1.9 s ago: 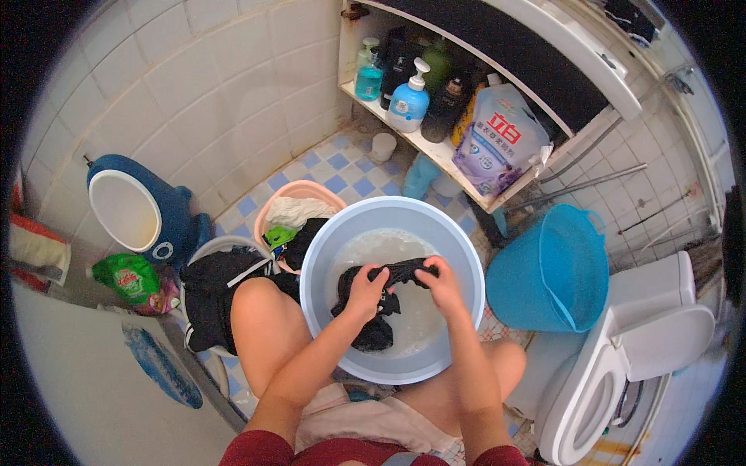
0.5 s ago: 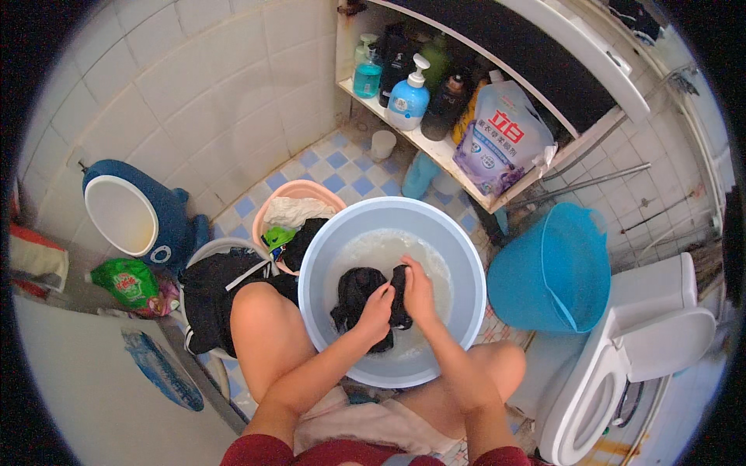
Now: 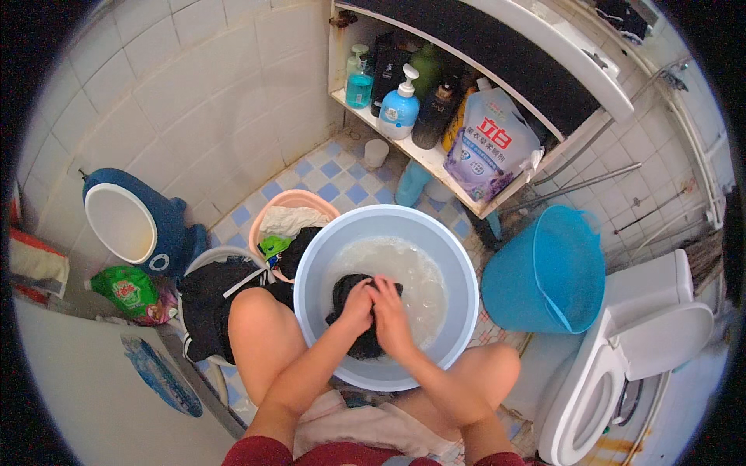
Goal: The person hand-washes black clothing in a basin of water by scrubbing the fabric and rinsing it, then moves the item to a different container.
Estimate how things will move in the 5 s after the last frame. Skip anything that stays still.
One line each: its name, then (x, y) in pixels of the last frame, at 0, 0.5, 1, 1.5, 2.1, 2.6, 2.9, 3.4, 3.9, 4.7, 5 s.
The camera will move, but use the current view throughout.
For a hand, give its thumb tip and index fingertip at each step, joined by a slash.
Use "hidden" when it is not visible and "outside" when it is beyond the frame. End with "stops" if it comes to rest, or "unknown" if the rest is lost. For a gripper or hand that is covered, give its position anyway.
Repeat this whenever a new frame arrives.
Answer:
black garment with white logo: (375, 296) (391, 301) (410, 295) (405, 285) (376, 287) (410, 278) (401, 309) (391, 280) (381, 290) (398, 298) (384, 296)
left hand: (374, 283)/(384, 279) (390, 289)/(399, 289) (418, 310)/(410, 291) (391, 279)/(385, 272) (377, 278)/(378, 267) (385, 309)/(396, 287) (400, 310)/(409, 294) (388, 275)/(383, 268) (378, 279)/(382, 269) (391, 290)/(397, 286) (384, 283)/(391, 279)
right hand: (380, 305)/(372, 286) (402, 286)/(399, 271) (432, 270)/(426, 263) (422, 287)/(423, 269) (380, 313)/(379, 284) (409, 313)/(407, 285) (405, 327)/(408, 293) (397, 294)/(407, 268) (383, 298)/(388, 288) (406, 284)/(408, 264) (390, 294)/(395, 270)

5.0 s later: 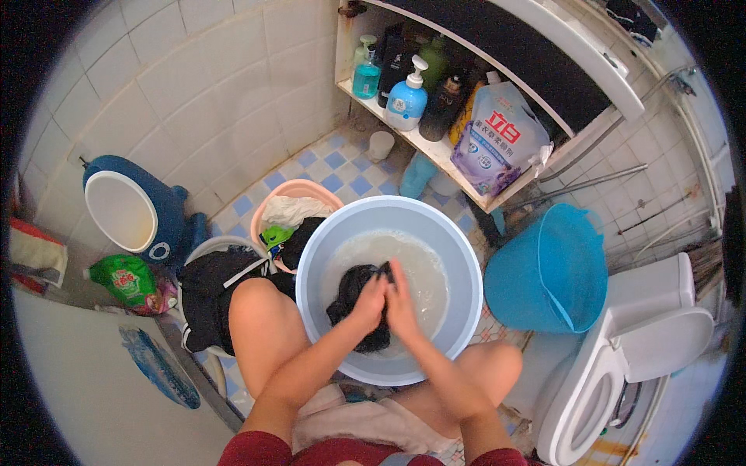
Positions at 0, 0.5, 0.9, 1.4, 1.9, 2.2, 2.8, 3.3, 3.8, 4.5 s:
black garment with white logo: (384, 289) (396, 295) (390, 279) (397, 278) (377, 284) (378, 290) (398, 290) (381, 289) (384, 289) (375, 292)
left hand: (384, 276)/(390, 272) (390, 279)/(397, 280) (368, 255)/(371, 253) (386, 265)/(388, 263) (371, 268)/(379, 264) (376, 267)/(379, 262) (393, 281)/(399, 280) (377, 268)/(384, 264) (383, 272)/(392, 272) (370, 269)/(384, 268)
right hand: (390, 287)/(395, 263) (404, 278)/(405, 261) (407, 275)/(409, 264) (407, 275)/(416, 268) (374, 299)/(371, 279) (377, 294)/(376, 269) (408, 272)/(410, 258) (380, 293)/(384, 268) (389, 285)/(394, 260) (376, 297)/(375, 269)

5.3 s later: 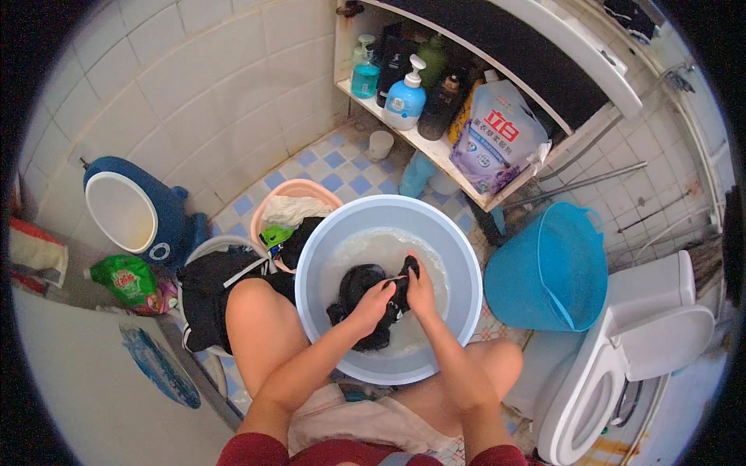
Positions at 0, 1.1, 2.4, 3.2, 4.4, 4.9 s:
black garment with white logo: (401, 289) (395, 285) (387, 285) (408, 297) (374, 281) (391, 292)
left hand: (389, 279)/(394, 274) (382, 279)/(376, 258) (379, 289)/(374, 271) (382, 308)/(394, 281) (378, 268)/(379, 260) (375, 272)/(384, 254)
right hand: (403, 274)/(401, 256) (421, 285)/(415, 267) (395, 311)/(400, 282) (424, 298)/(421, 282) (385, 286)/(383, 266) (410, 281)/(408, 267)

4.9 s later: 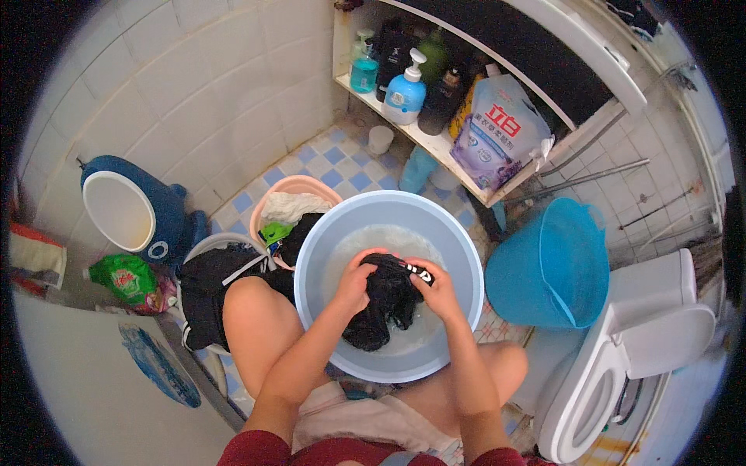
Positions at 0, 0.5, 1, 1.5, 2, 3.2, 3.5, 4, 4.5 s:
black garment with white logo: (392, 289) (400, 292) (408, 289) (376, 287) (392, 296) (403, 269) (408, 285) (380, 285) (382, 287)
left hand: (376, 269)/(384, 251) (390, 263)/(395, 263) (392, 270)/(396, 268) (368, 259)/(380, 256) (390, 277)/(400, 280) (386, 259)/(387, 252) (405, 283)/(403, 265) (377, 265)/(383, 262) (381, 266)/(388, 263)
right hand: (411, 279)/(409, 264) (423, 268)/(416, 273) (425, 266)/(429, 260) (380, 288)/(379, 268) (403, 272)/(399, 256) (418, 271)/(424, 264) (416, 267)/(423, 248) (384, 299)/(379, 270) (392, 295)/(387, 262)

